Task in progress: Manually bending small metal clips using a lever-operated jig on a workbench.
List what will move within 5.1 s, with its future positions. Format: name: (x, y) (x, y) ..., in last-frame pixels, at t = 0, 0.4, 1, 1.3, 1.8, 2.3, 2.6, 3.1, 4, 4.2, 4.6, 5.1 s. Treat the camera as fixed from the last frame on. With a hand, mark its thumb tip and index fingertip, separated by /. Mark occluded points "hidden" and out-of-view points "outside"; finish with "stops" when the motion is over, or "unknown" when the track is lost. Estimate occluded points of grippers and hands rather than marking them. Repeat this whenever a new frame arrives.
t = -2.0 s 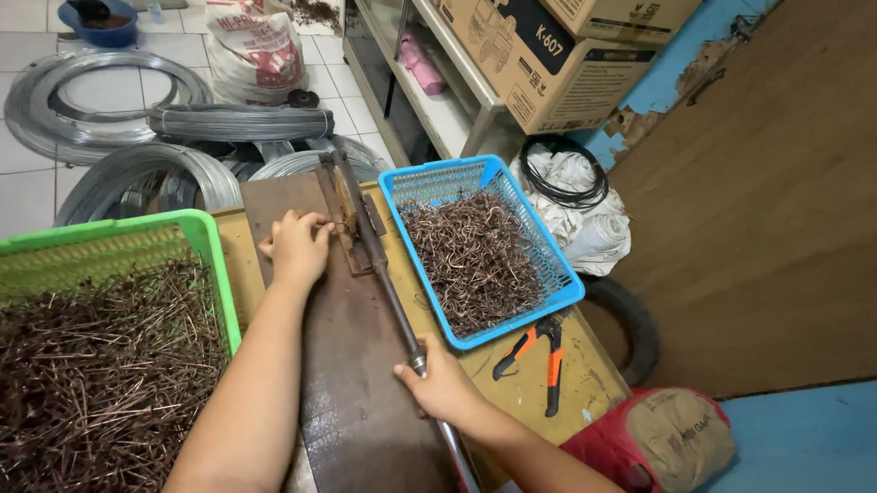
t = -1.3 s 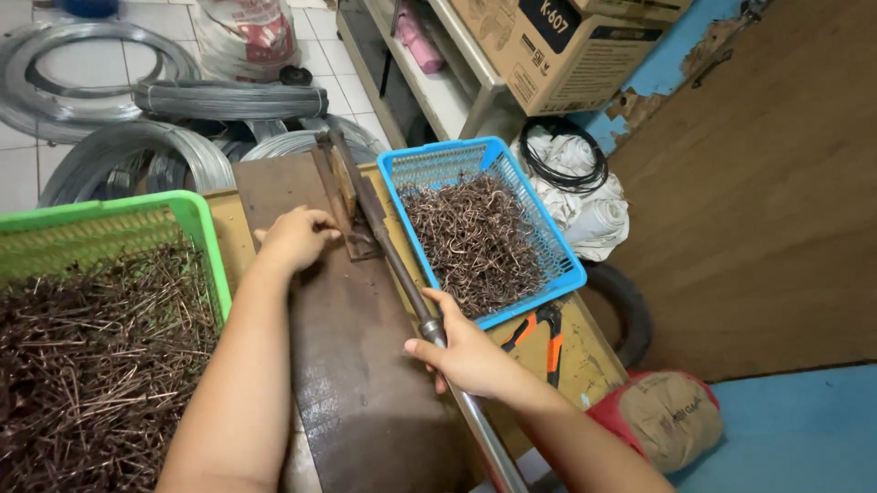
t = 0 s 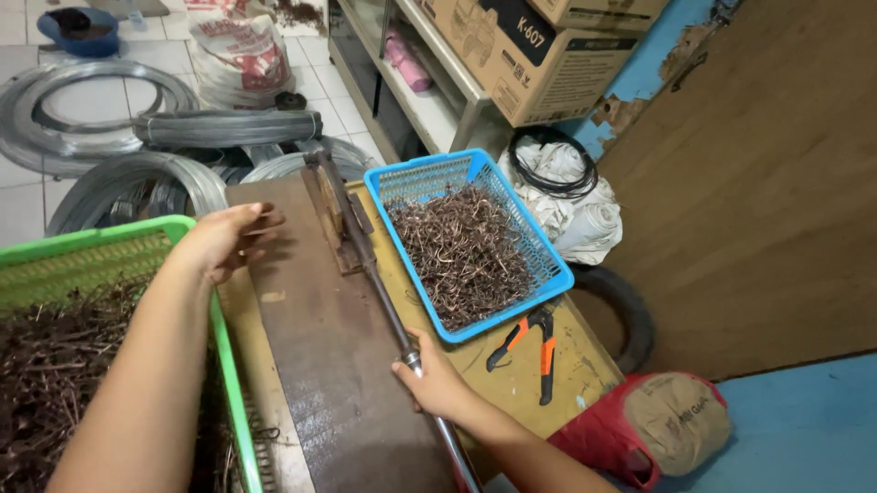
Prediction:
small copper wire clip: hidden hidden hidden hidden hidden hidden hidden hidden hidden hidden (186, 304) (239, 253)
left hand: (260, 205)/(276, 207) (192, 273)/(172, 247) (197, 350)/(203, 324) (203, 343)/(200, 336) (188, 338)/(180, 310) (175, 353)/(180, 339) (191, 337)/(165, 347) (148, 334)/(148, 344) (159, 312)/(175, 288) (148, 310)/(150, 316) (181, 308)/(194, 306) (233, 274)/(231, 262)
right hand: (393, 366)/(405, 329) (392, 365)/(400, 312) (391, 366)/(397, 312) (391, 367)/(398, 311) (391, 368)/(400, 312) (391, 367)/(400, 312) (391, 367)/(400, 312) (393, 367)/(400, 313) (393, 367)/(401, 311) stops

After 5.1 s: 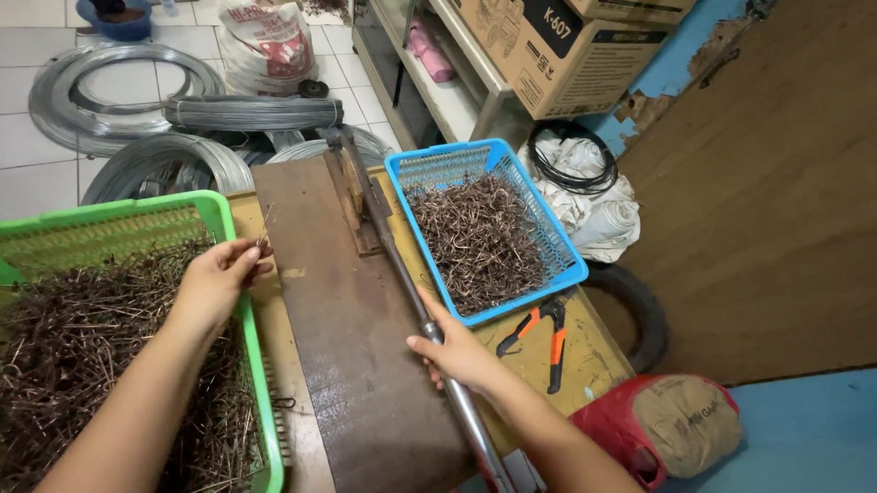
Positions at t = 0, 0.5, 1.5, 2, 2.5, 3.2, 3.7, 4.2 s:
long steel jig lever: (430, 331) (433, 267) (433, 271) (432, 321) (432, 324) (435, 313) (433, 326) (429, 330)
small copper wire clip: (265, 229) (318, 208) (340, 211) (354, 203) (356, 202) (361, 209) (367, 206) (369, 206)
left hand: (259, 249)/(256, 238) (306, 223)/(304, 215) (331, 217)/(329, 208) (341, 206)/(342, 198) (346, 207)/(345, 199) stops
right hand: (411, 343)/(421, 288) (415, 283)/(423, 234) (416, 289)/(421, 237) (412, 329)/(418, 288) (410, 334)/(416, 283) (414, 325)/(423, 270) (412, 335)/(422, 286) (411, 338)/(419, 290)

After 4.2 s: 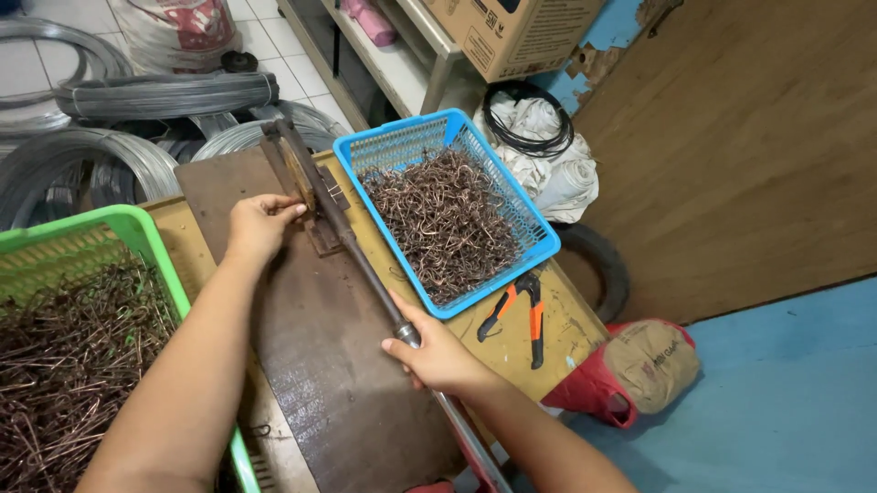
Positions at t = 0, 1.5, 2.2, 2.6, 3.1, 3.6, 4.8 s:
small copper wire clip: (321, 199) (326, 198) hidden hidden hidden hidden (305, 209)
left hand: (302, 207)/(295, 197) (457, 294)/(454, 238) (453, 299)/(455, 237) (454, 296)/(457, 235) (450, 288)/(452, 234) (448, 287)/(450, 233) (297, 211)/(292, 209)
right hand: (388, 347)/(390, 292) (367, 355)/(387, 340) (394, 347)/(391, 337) (399, 347)/(389, 341) (396, 348)/(390, 341) (395, 346)/(388, 339) (383, 352)/(393, 305)

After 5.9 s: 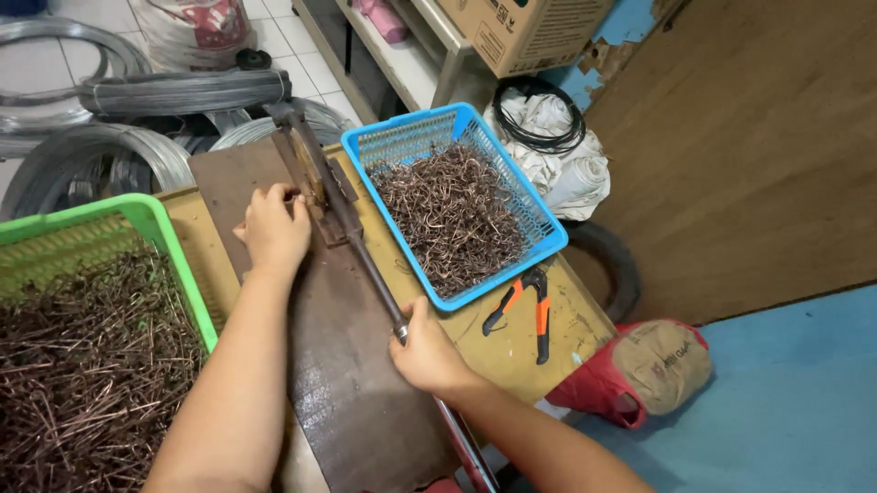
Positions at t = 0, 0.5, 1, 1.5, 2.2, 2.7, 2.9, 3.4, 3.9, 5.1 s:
long steel jig lever: (403, 331) (405, 334) (415, 293) (415, 290) (411, 328) stops
small copper wire clip: (310, 200) (309, 205) (313, 208) (330, 222) (239, 212) hidden hidden hidden hidden hidden
left hand: (298, 199)/(293, 193) (297, 201)/(294, 199) (301, 207)/(303, 203) (308, 220)/(313, 219) (207, 214)/(198, 229) (227, 162)/(225, 142) (163, 201)/(155, 184) (180, 316)/(140, 289) (180, 329)/(150, 304) (54, 298)/(45, 297)
right hand: (390, 344)/(404, 317) (376, 349)/(392, 303) (404, 314)/(410, 261) (403, 310)/(406, 259) (397, 334)/(404, 294) (398, 335)/(404, 294) (399, 335)/(404, 294) (391, 339)/(392, 278) stops

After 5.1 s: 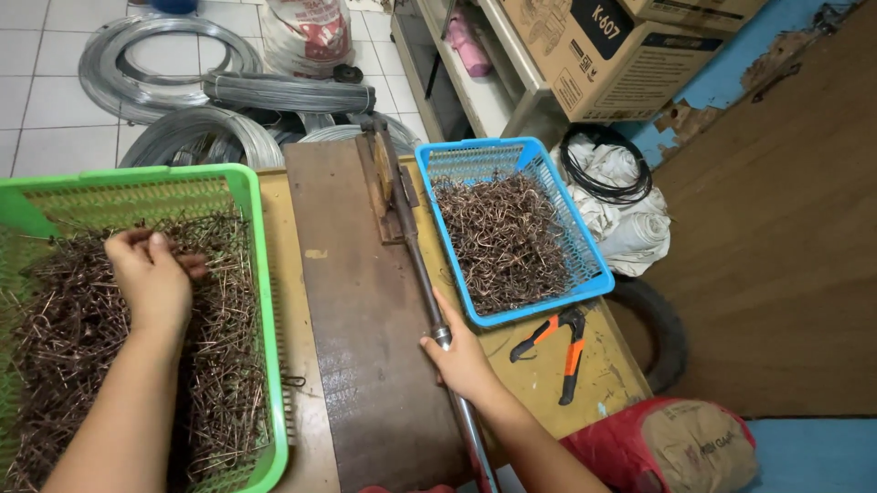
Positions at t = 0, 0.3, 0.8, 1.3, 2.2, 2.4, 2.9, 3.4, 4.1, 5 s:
long steel jig lever: (441, 336) (442, 336) (440, 337) (441, 338) (442, 338) (448, 328) (454, 272) (456, 279) (453, 302) (452, 305)
small copper wire clip: hidden hidden (210, 246) (196, 260) (239, 232) (293, 217) (362, 208) (372, 200) (371, 184) (373, 185)
left hand: (154, 236)/(148, 234) (204, 263)/(210, 244) (216, 261)/(220, 235) (188, 251)/(189, 258) (225, 249)/(226, 233) (281, 232)/(280, 220) (354, 206)/(356, 200) (358, 194)/(359, 190) (364, 190)/(363, 179) (363, 195)/(364, 178)
right hand: (424, 341)/(434, 283) (424, 341)/(434, 284) (424, 341)/(434, 284) (423, 342)/(434, 286) (424, 345)/(436, 284) (431, 345)/(435, 280) (442, 292)/(446, 235) (444, 297)/(447, 238) (437, 316)/(443, 255) (436, 319)/(441, 262)

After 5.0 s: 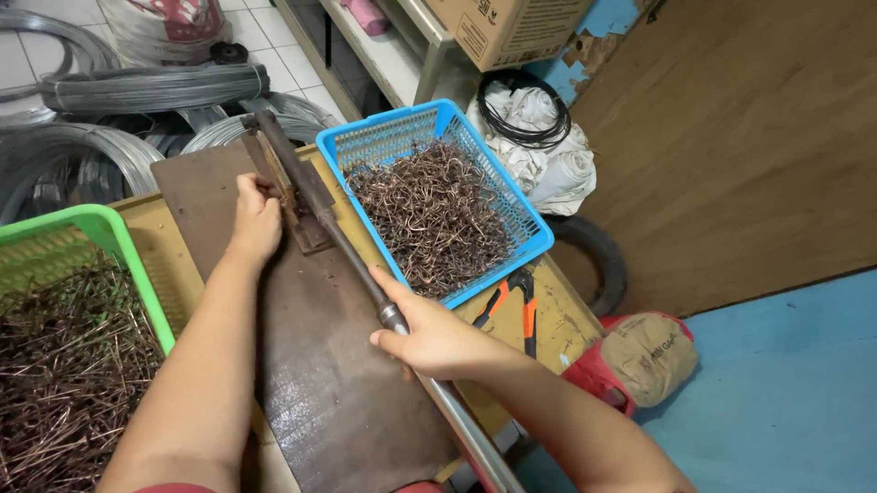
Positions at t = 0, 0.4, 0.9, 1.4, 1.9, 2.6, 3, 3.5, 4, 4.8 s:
long steel jig lever: (392, 318) (394, 323) (396, 332) (393, 334) stops
small copper wire clip: (277, 190) (281, 189) (295, 192) (301, 194) (301, 196) (301, 199) hidden hidden hidden hidden
left hand: (268, 204)/(264, 183) (268, 197)/(255, 170) (276, 185)/(260, 178) (286, 201)/(291, 213) (290, 203)/(284, 203) (426, 321)/(451, 260) (432, 311)/(449, 256) (431, 313)/(448, 258) (434, 309)/(450, 255) (295, 207)/(271, 193)
right hand: (377, 340)/(370, 272) (379, 346)/(370, 273) (375, 343)/(376, 290) (373, 341)/(374, 291) (374, 344)/(373, 292) (369, 344)/(377, 339) (364, 357)/(383, 328) (371, 350)/(383, 338) stops

